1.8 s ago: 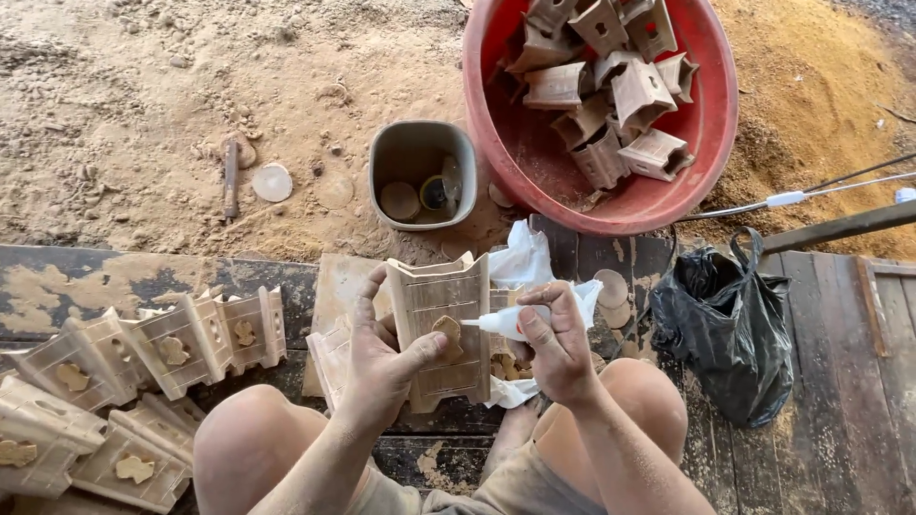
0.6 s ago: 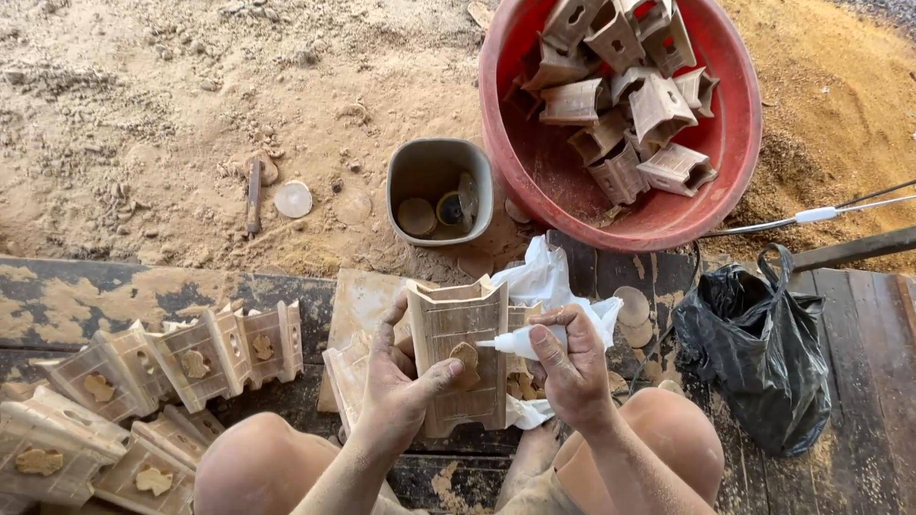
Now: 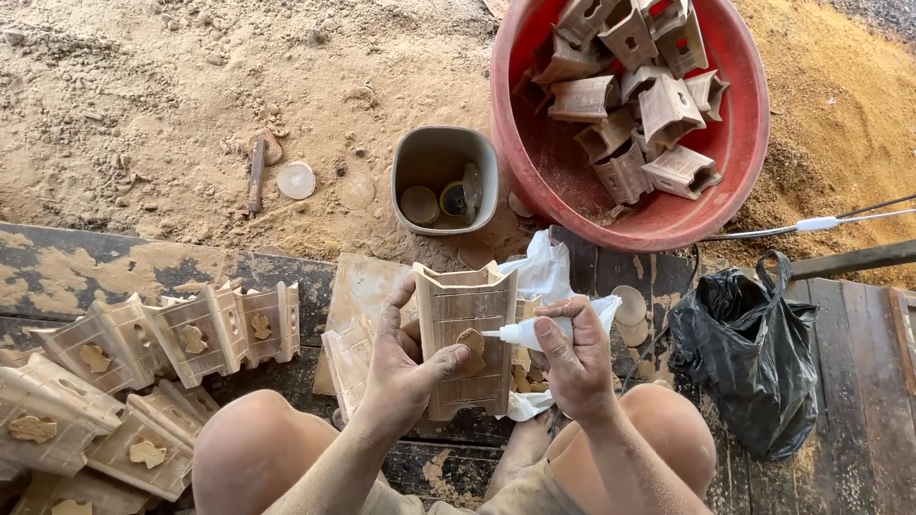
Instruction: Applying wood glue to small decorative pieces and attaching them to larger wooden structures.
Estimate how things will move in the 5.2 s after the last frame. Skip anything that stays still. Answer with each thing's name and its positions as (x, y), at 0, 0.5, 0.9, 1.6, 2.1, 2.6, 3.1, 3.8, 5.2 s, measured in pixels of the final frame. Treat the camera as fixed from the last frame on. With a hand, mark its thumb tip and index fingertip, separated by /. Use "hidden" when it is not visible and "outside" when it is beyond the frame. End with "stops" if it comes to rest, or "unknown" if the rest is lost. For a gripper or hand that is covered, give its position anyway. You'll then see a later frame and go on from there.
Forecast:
white glue bottle: (532, 333) (531, 334) (532, 334) (538, 341) (528, 343) (536, 337) (546, 328) (542, 330) (505, 340)
carved wooden holder: (468, 339) (465, 342) (467, 343) (469, 342) (462, 338) (460, 335) (463, 335) (463, 336) (448, 324)
small wooden ornament: (471, 349) (467, 352) (470, 353) (471, 348) (465, 342) (465, 337) (466, 338) (467, 340) (464, 320)
left hand: (463, 350)/(418, 280) (459, 353)/(415, 280) (462, 355)/(420, 280) (460, 348)/(416, 284) (461, 342)/(405, 283) (455, 340)/(408, 278) (434, 354)/(409, 268) (447, 360)/(407, 264) (443, 358)/(392, 266)
right hand: (544, 323)/(542, 317) (538, 324)/(540, 318) (536, 323)/(541, 323) (548, 328)/(548, 323) (536, 326)/(538, 329) (546, 325)/(546, 322) (568, 316)/(564, 315) (543, 339)/(556, 315) (499, 348)/(515, 329)

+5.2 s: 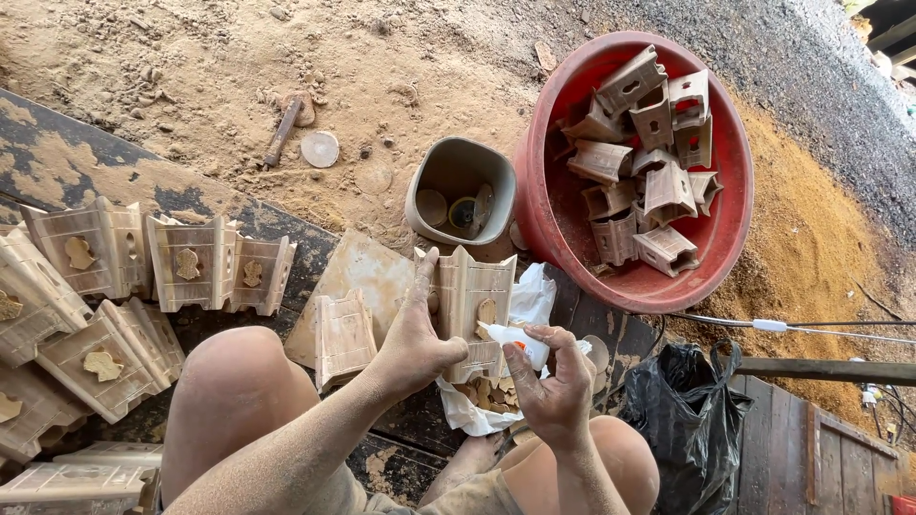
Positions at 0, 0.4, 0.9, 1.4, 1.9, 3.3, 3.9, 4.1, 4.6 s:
white glue bottle: (518, 343) (517, 344) (537, 346) (614, 330) (619, 311) (590, 336) (784, 372) (735, 388) (567, 389)
carved wooden holder: (471, 315) (469, 316) (475, 319) (445, 295) outside outside hidden hidden hidden
small wooden ornament: (487, 315) (487, 316) (486, 321) (449, 277) outside outside hidden hidden hidden
carved wooden holder: (343, 336) (343, 336) (343, 336) (343, 336) (343, 336) (343, 336) (343, 336) (343, 336) (381, 351)
left hand: (461, 344)/(431, 249) (461, 342)/(434, 250) (460, 343)/(436, 250) (410, 304)/(385, 215) outside outside (124, 433)/(110, 379) (327, 405)/(377, 354) (329, 331)/(405, 332)
right hand: (511, 349)/(529, 336) (508, 349)/(527, 337) (531, 350)/(556, 338) (631, 330)/(646, 326) (634, 314)/(635, 310) (598, 337)/(613, 328) (785, 389)/(767, 354) (734, 403)/(745, 377) (550, 380)/(564, 382)

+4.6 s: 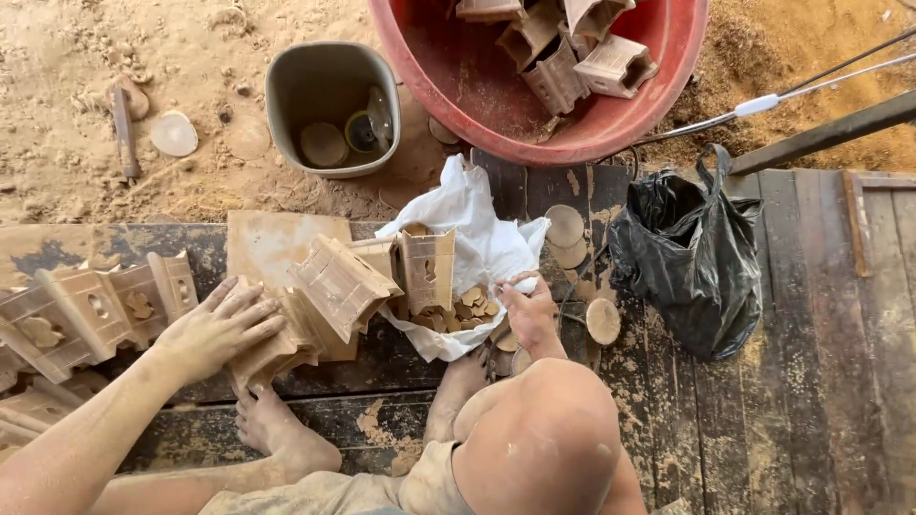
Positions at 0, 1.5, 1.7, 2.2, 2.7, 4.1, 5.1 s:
white glue bottle: (524, 285) (511, 275) (539, 259) (577, 261) (400, 322) (383, 336) (374, 335)
carved wooden holder: (276, 340) (63, 424) outside (258, 344) (286, 354) (302, 340) (301, 350)
small wooden ornament: hidden hidden hidden (486, 293) (328, 351) (305, 340) (307, 353)
left hand: (222, 340)/(284, 313) (4, 477)/(74, 368) (25, 460)/(33, 363) (241, 354)/(160, 277) (275, 348)/(235, 268) (296, 347)/(255, 278) (290, 368)/(248, 284)
right hand: (503, 282)/(517, 279) (475, 283)/(499, 279) (497, 271)/(523, 266) (502, 289)/(547, 270) (327, 354)/(374, 326) (313, 342)/(356, 344) (309, 336)/(351, 336)

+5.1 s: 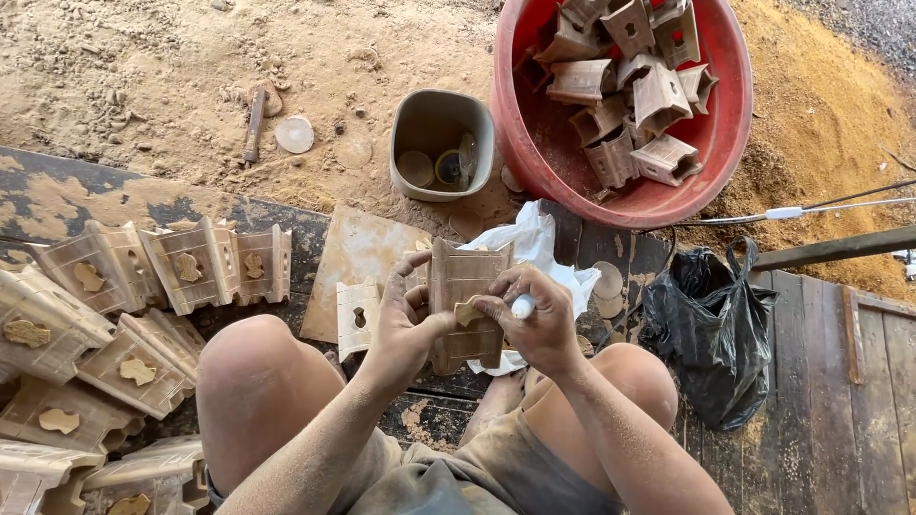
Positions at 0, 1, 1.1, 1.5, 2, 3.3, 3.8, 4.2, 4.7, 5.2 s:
white glue bottle: (524, 306) (529, 295) (528, 296) (524, 296) (521, 298) (517, 297) (517, 296) (529, 287) (547, 281) (540, 291)
carved wooden holder: (468, 306) (463, 303) (463, 303) (463, 303) (462, 302) (454, 302) (455, 299) (449, 300) (437, 294) (437, 297)
small wooden ornament: (469, 310) (469, 304) (469, 304) (467, 303) (465, 304) (461, 305) (460, 303) (453, 305) (440, 300) (440, 303)
left hand: (460, 317)/(432, 253) (471, 321)/(420, 251) (472, 321)/(421, 251) (471, 321)/(423, 251) (470, 319)/(424, 249) (464, 310)/(409, 245) (462, 311)/(412, 245) (452, 307)/(399, 249) (441, 304)/(387, 253) (440, 305)/(388, 254)
right hand: (471, 299)/(507, 304) (475, 291)/(512, 294) (475, 292)/(512, 295) (473, 289)/(512, 296) (471, 288)/(511, 295) (469, 289)/(504, 296) (468, 287)/(504, 295) (487, 290)/(509, 275) (554, 276)/(538, 258) (551, 275)/(537, 264)

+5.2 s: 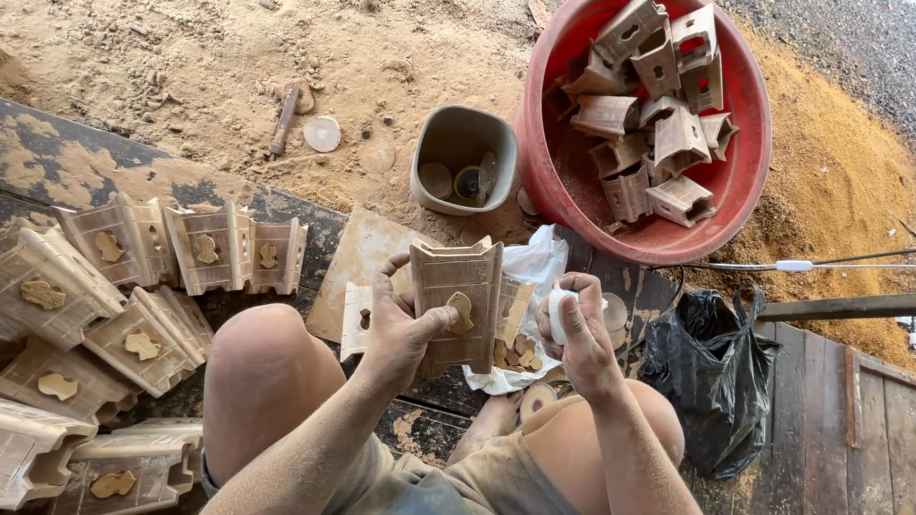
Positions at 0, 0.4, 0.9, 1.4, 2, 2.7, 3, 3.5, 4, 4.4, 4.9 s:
white glue bottle: (560, 312) (540, 301) (520, 340) (519, 339) (542, 314) (532, 315) stops
small wooden ornament: (459, 312) (459, 311) (465, 313) (466, 312) (460, 317) (463, 323) (464, 324) (466, 326) (466, 329) stops
left hand: (460, 314)/(413, 259) (462, 314)/(412, 258) (464, 315)/(414, 264) (465, 314)/(413, 263) (459, 320)/(410, 263) (461, 327)/(418, 270) (463, 329)/(419, 273) (464, 329)/(420, 275) (465, 331)/(424, 276) (471, 331)/(429, 276) (471, 333)/(431, 278)
right hand: (573, 297)/(558, 285) (533, 311)/(550, 282) (472, 331)/(504, 342) (474, 324)/(505, 335) (527, 332)/(548, 306) (530, 321)/(538, 301) (538, 312)/(532, 301) (531, 310)/(529, 302) stops

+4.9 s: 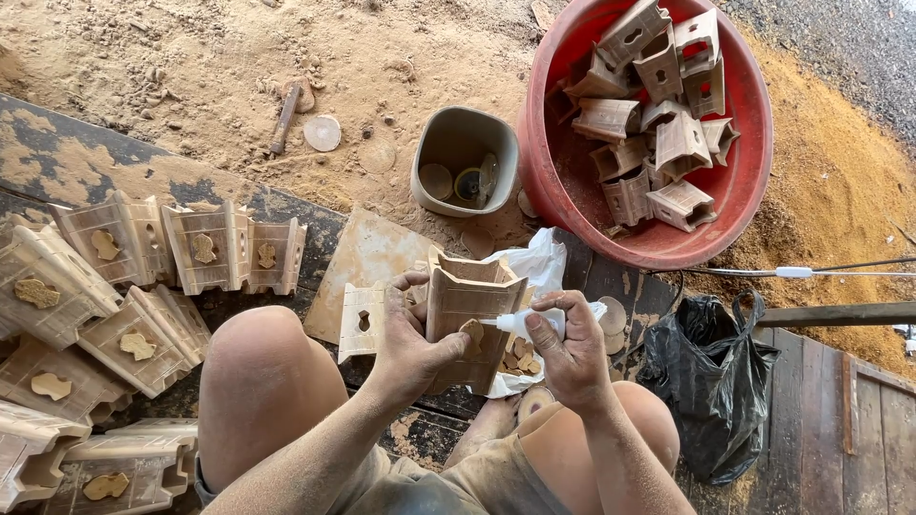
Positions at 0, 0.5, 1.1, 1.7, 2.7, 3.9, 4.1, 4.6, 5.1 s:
carved wooden holder: (471, 320) (475, 325) (477, 326) (470, 326) (466, 321) (466, 319) (466, 320) (465, 303) (466, 303)
small wooden ornament: (471, 338) (475, 341) (477, 341) (470, 331) (467, 322) (469, 321) (470, 322) (477, 297) (478, 294)
left hand: (471, 337)/(431, 281) (477, 340)/(436, 282) (476, 342)/(437, 283) (473, 334)/(427, 280) (471, 324)/(422, 281) (470, 320)/(422, 283) (469, 321)/(422, 285) (440, 318)/(421, 282) (444, 325)/(425, 278)
right hand: (530, 316)/(533, 311) (537, 311)/(548, 310) (538, 313)/(555, 311) (544, 313)/(556, 306) (530, 314)/(544, 309) (528, 316)/(543, 316) (544, 310)/(553, 309) (526, 321)/(541, 309) (517, 315)/(536, 305)

